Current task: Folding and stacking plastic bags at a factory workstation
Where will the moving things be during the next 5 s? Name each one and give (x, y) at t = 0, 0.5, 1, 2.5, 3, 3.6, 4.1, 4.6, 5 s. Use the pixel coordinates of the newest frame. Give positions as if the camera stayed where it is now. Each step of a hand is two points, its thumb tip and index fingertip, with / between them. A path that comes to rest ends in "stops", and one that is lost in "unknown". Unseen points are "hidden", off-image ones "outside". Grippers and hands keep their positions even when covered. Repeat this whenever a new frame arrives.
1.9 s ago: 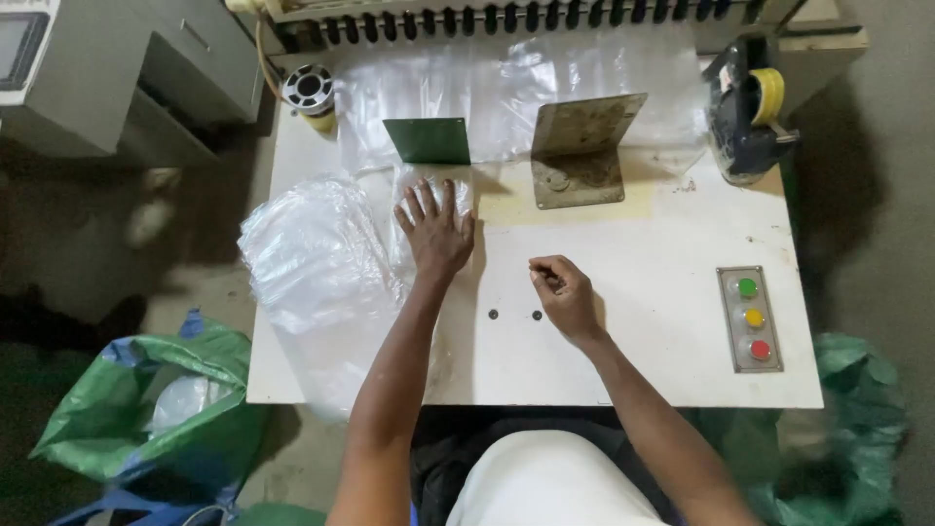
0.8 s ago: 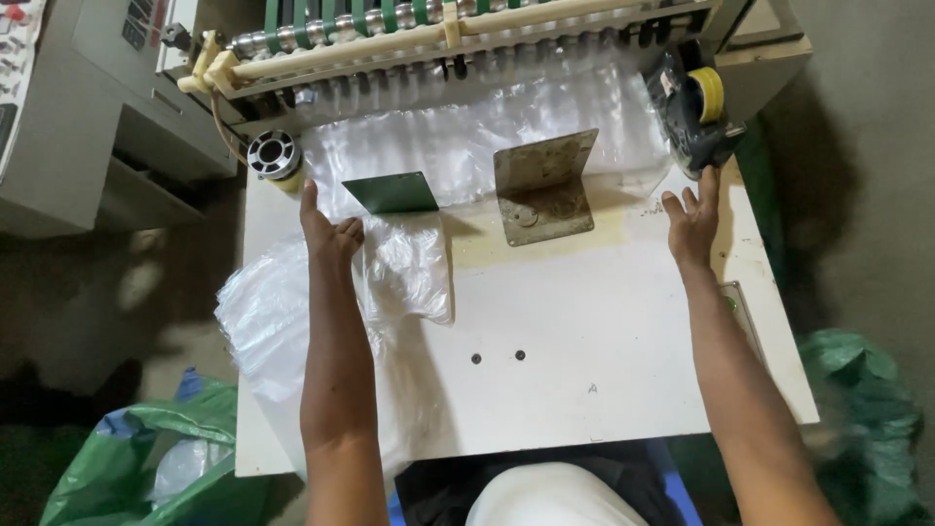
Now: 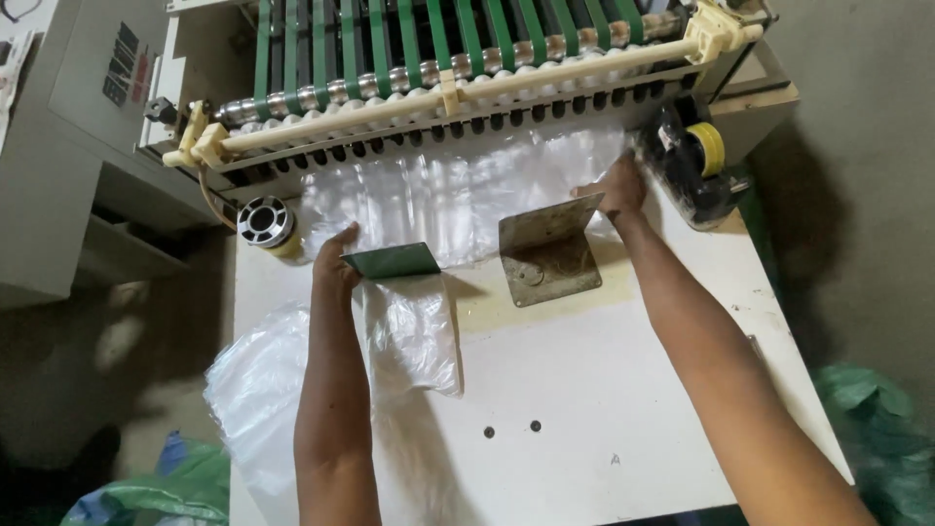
stack of clear plastic bags: (383, 209) (252, 280) (523, 392) (544, 461) (584, 441) (596, 458) (579, 464) (606, 408) (542, 393)
stack of clear plastic bags: (573, 168) (650, 261) (668, 303) stops
single clear plastic bag: hidden hidden hidden (303, 456) (315, 460) (555, 426) (568, 429) (577, 412) (563, 406)
left hand: (356, 223)/(362, 233) (311, 306)/(272, 318) (491, 369)/(505, 358) (497, 465)/(469, 424) (402, 472)/(403, 472) (536, 464)/(501, 417) (529, 452)/(519, 461) (557, 446)/(557, 447) outside
right hand: (572, 193)/(624, 156) (683, 327)/(665, 301) (545, 368)/(542, 354) (539, 478)/(534, 446) (586, 445)/(587, 420) (599, 497)/(584, 468) (589, 469)/(583, 433) (628, 435)/(614, 413) (591, 374)/(577, 371)

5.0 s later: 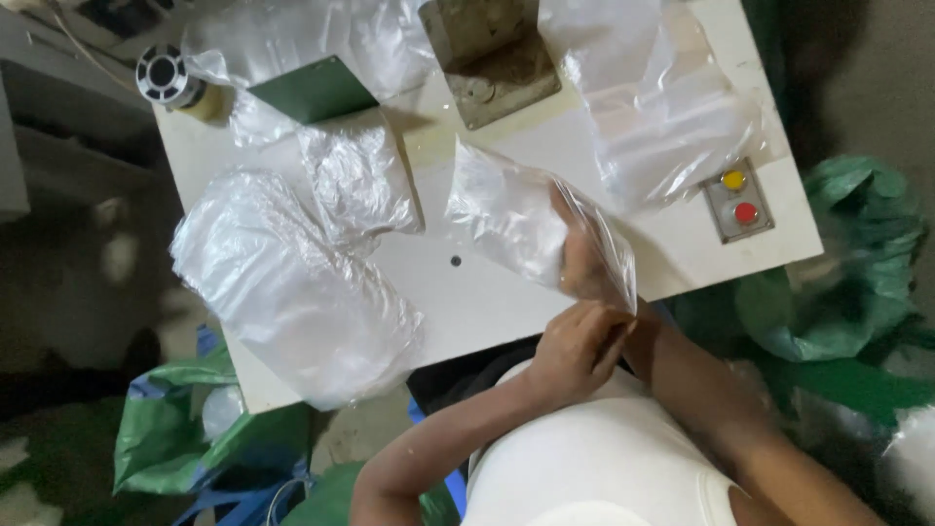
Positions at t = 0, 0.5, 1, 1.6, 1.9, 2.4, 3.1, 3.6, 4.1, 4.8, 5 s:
stack of clear plastic bags: (519, 222) (524, 254) (530, 241) (502, 253) (502, 253) (502, 253) (502, 253) (502, 253) (502, 253) (518, 259) (509, 293)
stack of clear plastic bags: (654, 95) (654, 95) (654, 95) (649, 109) (595, 91) (545, 379) (535, 347) (489, 249) (502, 246) (507, 249) (504, 287)
single clear plastic bag: (538, 226) (538, 248) (547, 235) (508, 251) (508, 251) (508, 251) (508, 251) (508, 251) (508, 251) (524, 262) (513, 299)
left hand: (627, 327)/(625, 318) (524, 269)/(485, 214) (479, 253)/(462, 218) (457, 288)/(442, 268) (549, 259)/(438, 190) (512, 360)/(537, 370) (440, 311)/(522, 320) (471, 281)/(428, 266) (496, 266)/(471, 227) (487, 281)/(422, 259) (446, 309)/(430, 299)
right hand: (564, 185)/(553, 193) (573, 202)/(554, 196) (471, 267)/(476, 198) (639, 50)/(664, 48) (620, 192)/(619, 145) (592, 401)/(521, 338) (548, 341)/(556, 324) (523, 258)/(528, 223) (461, 286)/(446, 233) (531, 276)/(525, 248) (528, 313)/(518, 288)

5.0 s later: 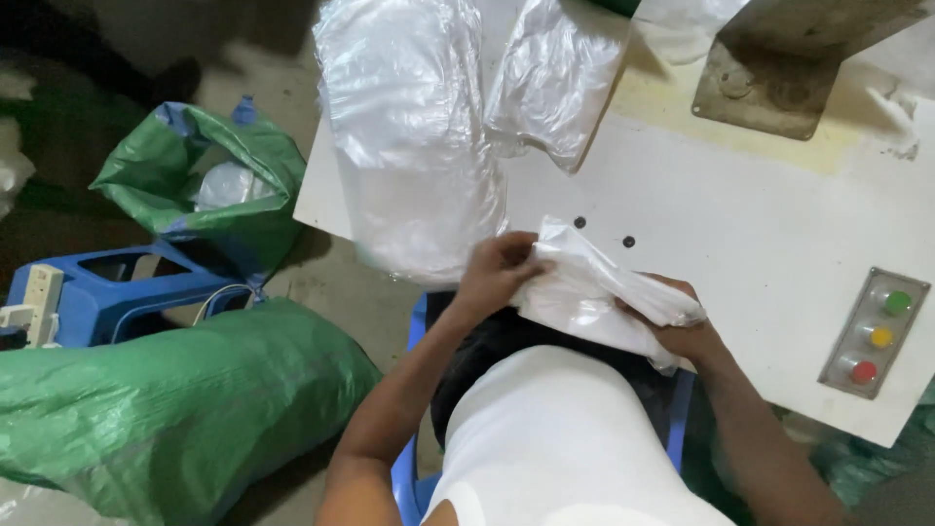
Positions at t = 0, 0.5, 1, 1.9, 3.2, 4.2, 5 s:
stack of clear plastic bags: (606, 292) (650, 306) (775, 345) (719, 311) (684, 217) (669, 267) (624, 329)
stack of clear plastic bags: (611, 285) (658, 303) (790, 345) (735, 309) (686, 217) (672, 267) (626, 329)
single clear plastic bag: (606, 300) (646, 313) (764, 352) (708, 320) hidden hidden hidden
single clear plastic bag: (412, 146) (432, 138) (664, 286) (663, 266) (709, 236) (679, 268) (626, 329)
left hand: (548, 267)/(536, 247) (518, 215)/(515, 223) (586, 236)/(630, 253) (581, 250)/(600, 212) (739, 400)/(734, 395) (644, 276)/(663, 235) (656, 294)/(627, 269)
right hand: (619, 323)/(620, 294) (676, 338)/(681, 306) (798, 382)/(815, 365) (776, 345)/(794, 304) (686, 301)/(694, 278) (684, 252)/(744, 218) (667, 293)/(679, 287)

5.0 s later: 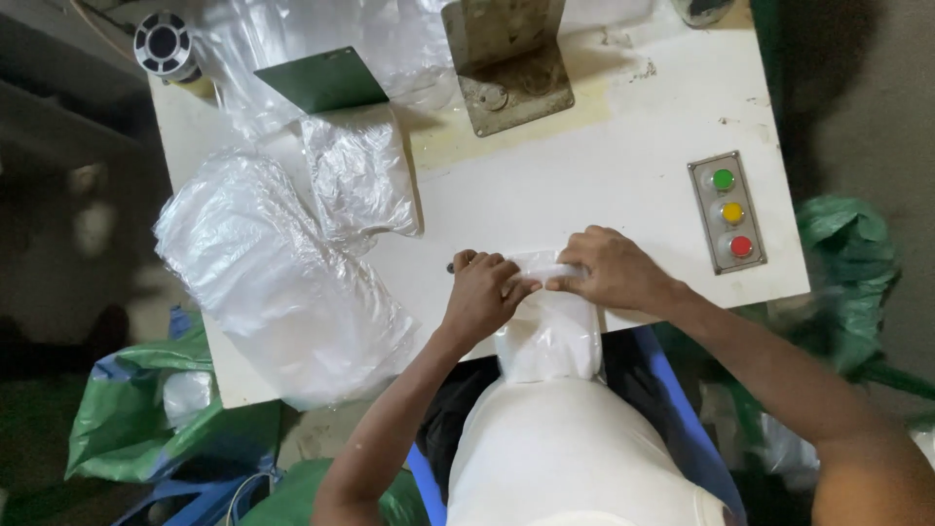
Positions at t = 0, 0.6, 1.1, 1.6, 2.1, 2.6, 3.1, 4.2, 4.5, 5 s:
stack of clear plastic bags: (549, 321) (530, 315) (475, 226) (495, 225) (539, 253) (454, 145) (461, 152) stops
stack of clear plastic bags: (549, 321) (530, 315) (475, 226) (495, 225) (539, 253) (454, 145) (461, 152) stops
single clear plastic bag: (549, 321) (530, 315) (475, 226) (495, 225) (539, 253) (454, 145) (461, 152) stops
left hand: (540, 285)/(514, 275) (521, 274)/(514, 278) (484, 258)/(473, 245) (535, 243)/(534, 235) (543, 293)/(543, 285) (474, 300)/(463, 290) (190, 112)/(250, 152) (200, 61)/(269, 100) (208, 66)/(273, 109) (193, 81)/(269, 119)
right hand: (549, 278)/(561, 265) (555, 263)/(566, 263) outside (632, 134)/(635, 145) (547, 261)/(527, 284) (449, 174)/(451, 123) (611, 136)/(614, 126) (600, 142)/(612, 147) (599, 143)/(619, 174) (635, 80)/(663, 73)

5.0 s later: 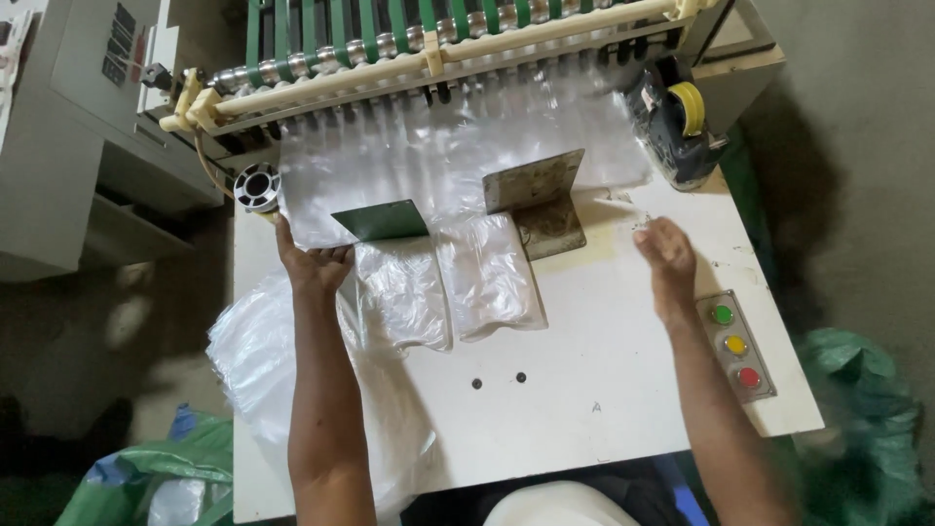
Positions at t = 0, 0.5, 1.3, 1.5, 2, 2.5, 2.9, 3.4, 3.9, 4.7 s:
stack of clear plastic bags: (348, 178) (347, 181) (232, 203) (311, 274) (521, 314) (523, 392) (534, 377) (527, 426) (564, 424) (600, 409)
stack of clear plastic bags: (581, 134) (584, 134) (624, 201) (647, 247) (649, 257) stops
single clear plastic bag: hidden hidden hidden hidden hidden hidden hidden (306, 411) (324, 416) (546, 398)
left hand: (274, 215)/(323, 241) (268, 210)/(320, 241) (302, 244)/(276, 234) (332, 323)/(296, 281) (508, 404)/(493, 369) (493, 414)/(494, 410) (474, 393)/(456, 383) (473, 425)/(457, 411) (400, 426)/(408, 432) (510, 429)/(509, 430)
right hand: (632, 227)/(655, 221) (640, 117)/(635, 147) (658, 213)/(653, 206) (632, 359)/(624, 278) (555, 365)/(557, 329) (571, 451)/(590, 385) (544, 413)/(563, 394) (549, 429)/(537, 416) (566, 421)/(562, 394) (609, 423)/(599, 385)

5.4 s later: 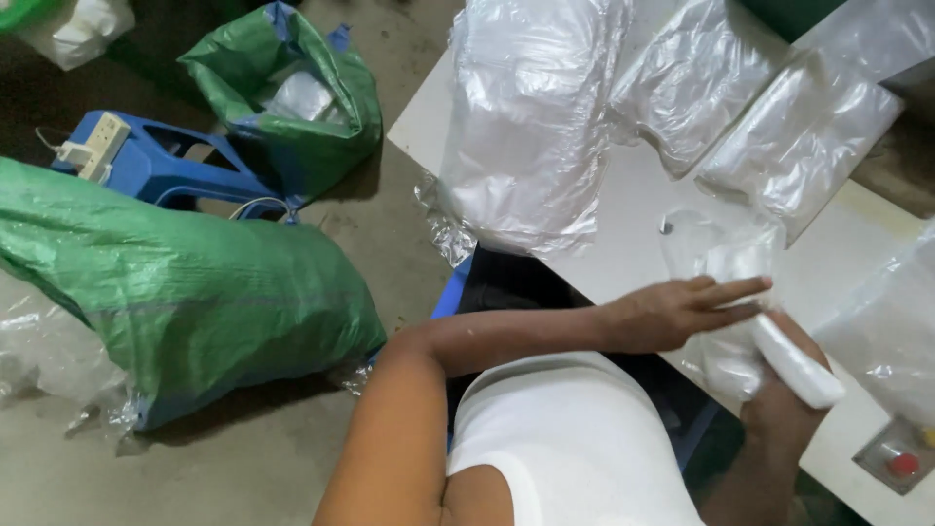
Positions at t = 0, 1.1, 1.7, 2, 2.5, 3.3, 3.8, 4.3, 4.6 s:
stack of clear plastic bags: (760, 329) (825, 308) (818, 298) (806, 276) stops
stack of clear plastic bags: (891, 329) (891, 329) (891, 329) outside (791, 356) (602, 394) (680, 319) (692, 288) (682, 287)
single clear plastic bag: (728, 292) (888, 320) (898, 311) outside stops
left hand: (695, 296)/(752, 294) (693, 305)/(719, 265) (682, 277)/(703, 233) (666, 258)/(689, 229) (814, 364)/(853, 273) (712, 373)/(711, 364) (677, 263)/(695, 250) (670, 275)/(688, 220) (666, 298)/(702, 258)
right hand: (774, 346)/(781, 316) (867, 323)/(877, 304) (741, 325)/(789, 280) outside (802, 424)/(836, 385) (680, 434)/(621, 367) (725, 341)/(723, 339) (755, 307)/(817, 274) (641, 283)/(667, 235)

